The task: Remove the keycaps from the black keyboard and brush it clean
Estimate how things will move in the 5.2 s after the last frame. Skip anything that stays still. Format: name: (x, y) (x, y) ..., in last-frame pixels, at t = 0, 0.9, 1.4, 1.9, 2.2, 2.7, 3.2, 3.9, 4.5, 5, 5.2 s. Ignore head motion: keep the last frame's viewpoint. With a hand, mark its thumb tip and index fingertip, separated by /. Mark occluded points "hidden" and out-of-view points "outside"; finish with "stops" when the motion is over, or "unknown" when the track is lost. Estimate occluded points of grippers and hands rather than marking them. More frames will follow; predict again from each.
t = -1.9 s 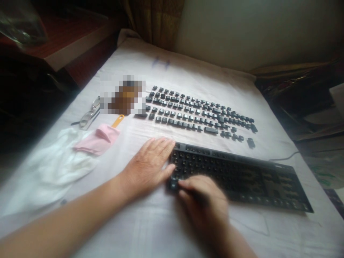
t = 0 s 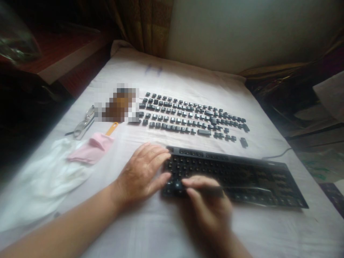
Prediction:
black wire keycap puller: (211, 191) (205, 190) (203, 192) (219, 192) (224, 184) (205, 193) (203, 193) (199, 197) (197, 198) (198, 195) (202, 195)
small black keycap: (168, 176) (159, 154) (131, 132) stops
left hand: (167, 174)/(171, 157) (153, 157)/(155, 152) (129, 134)/(129, 131) (128, 133)/(128, 130) (128, 134)/(127, 128) (152, 158)/(154, 142) (161, 204)/(168, 149) (163, 202)/(169, 150) stops
right hand: (191, 188)/(191, 186) (190, 185)/(190, 183) (188, 189)/(188, 187) (198, 186)/(198, 185) (203, 183)/(204, 183) (191, 195)/(192, 193) (189, 193)/(188, 191) (188, 193)/(186, 192) (184, 193)/(184, 194) (187, 193)/(186, 193) (188, 193)/(187, 193)

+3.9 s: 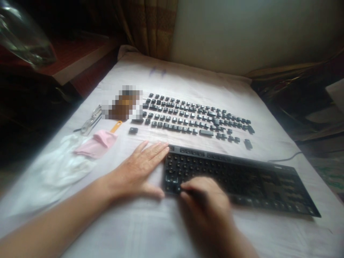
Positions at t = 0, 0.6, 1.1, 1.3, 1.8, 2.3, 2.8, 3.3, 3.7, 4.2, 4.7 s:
black wire keycap puller: (198, 195) (196, 196) (198, 193) (202, 193) (210, 192) (228, 191) (240, 196) (242, 201) (234, 200) (232, 199) (234, 188)
small black keycap: (177, 188) (177, 188) (177, 188) (177, 188) (182, 187) (183, 187) (182, 185) (155, 143) (142, 131) stops
left hand: (163, 198)/(170, 148) (163, 198)/(170, 149) (164, 197)/(169, 149) (163, 196)/(169, 150) (163, 196)/(169, 149) (164, 197)/(171, 153) (179, 187)/(178, 180) (158, 147)/(153, 143) (146, 132)/(142, 132) (147, 133)/(143, 128) (144, 133)/(144, 129)
right hand: (188, 191)/(185, 189) (184, 191)/(183, 191) (186, 190)/(185, 190) (187, 190)/(186, 190) (192, 187)/(191, 188) (207, 184)/(205, 186) (214, 187)/(214, 188) (219, 191)/(218, 194) (216, 194)/(215, 197) (215, 192)/(215, 195) (216, 185)/(212, 187)

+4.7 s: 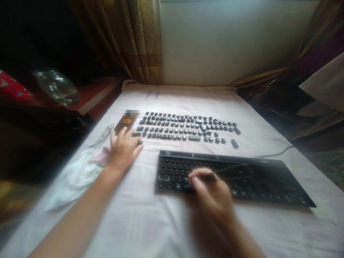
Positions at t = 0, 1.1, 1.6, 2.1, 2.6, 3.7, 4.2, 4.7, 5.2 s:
black wire keycap puller: (208, 178) (195, 184) (189, 188) (188, 196) (195, 188) (192, 192) (190, 193) (194, 188) (198, 192)
small black keycap: (186, 187) (186, 187) (186, 187) (186, 187) (183, 187) (175, 188) (173, 185) (153, 158) (145, 143)
left hand: (141, 144)/(141, 141) (156, 171)/(159, 158) (156, 172)/(163, 160) (157, 172)/(163, 160) (159, 175)/(163, 160) (168, 192)/(171, 182) (166, 187)/(168, 182) (149, 161)/(151, 156) (145, 144)/(145, 142)
right hand: (195, 177)/(191, 179) (185, 186)/(185, 184) (183, 184)/(183, 186) (184, 191)/(176, 189) (185, 186)/(185, 185) (180, 188)/(179, 186) (178, 188)/(179, 187) (183, 184)/(184, 182) (185, 187)/(186, 186)

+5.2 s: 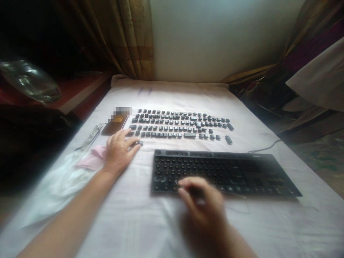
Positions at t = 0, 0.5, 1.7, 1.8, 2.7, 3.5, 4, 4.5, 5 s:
black wire keycap puller: (197, 192) (234, 173) (210, 187) (211, 190) (208, 191) (215, 179) (218, 177) (218, 182) (214, 190)
left hand: (139, 144)/(139, 141) (138, 144)/(138, 139) (165, 196)/(161, 160) (164, 196)/(160, 159) (164, 191)/(161, 160) (165, 191)/(161, 160) (174, 199)/(183, 184) (178, 198)/(185, 183) (178, 199)/(185, 183)
right hand: (183, 188)/(184, 187) (213, 169)/(216, 169) (202, 187)/(201, 185) (203, 188)/(202, 186) (198, 189)/(198, 186) (201, 183)/(200, 185) (205, 182)/(204, 182) (204, 183)/(204, 183) (200, 187)/(201, 189)

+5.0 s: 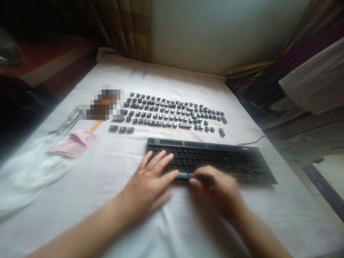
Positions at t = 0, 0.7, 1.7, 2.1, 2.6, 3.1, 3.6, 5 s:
black wire keycap puller: (207, 180) (202, 171) (208, 179) (215, 176) (204, 186) (250, 179) (245, 175) (199, 203)
long black spacebar keycap: (185, 176) (183, 176) (183, 177) (185, 177) (180, 181) (192, 176) (190, 178) (183, 173)
left hand: (170, 189)/(178, 173) (169, 189)/(177, 174) (167, 187)/(174, 174) (170, 188)/(175, 171) (176, 185)/(179, 182) (179, 176)/(178, 176) (176, 177)/(174, 179) (174, 174)/(172, 168)
right hand: (194, 177)/(193, 179) (188, 173)/(189, 176) (193, 175)/(192, 180) (197, 174)/(196, 180) (184, 181)/(182, 186) (221, 172)/(218, 175) (223, 177)/(221, 174) (194, 178)/(195, 174)

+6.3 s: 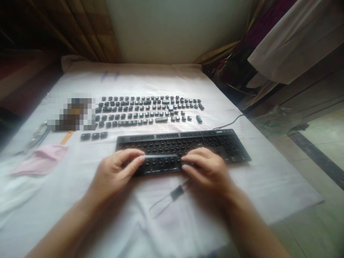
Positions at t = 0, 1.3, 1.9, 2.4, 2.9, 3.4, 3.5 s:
long black spacebar keycap: (160, 156) (144, 158) (158, 169) stops
left hand: (143, 159)/(142, 157) (126, 159)/(125, 161) (139, 171)/(144, 163) (141, 174)/(144, 168) (140, 174)/(143, 167) (139, 175)/(143, 169) (139, 174)/(143, 170)
right hand: (186, 164)/(182, 162) (179, 164)/(176, 167) (175, 173)/(172, 168) (175, 168)/(171, 165) stops

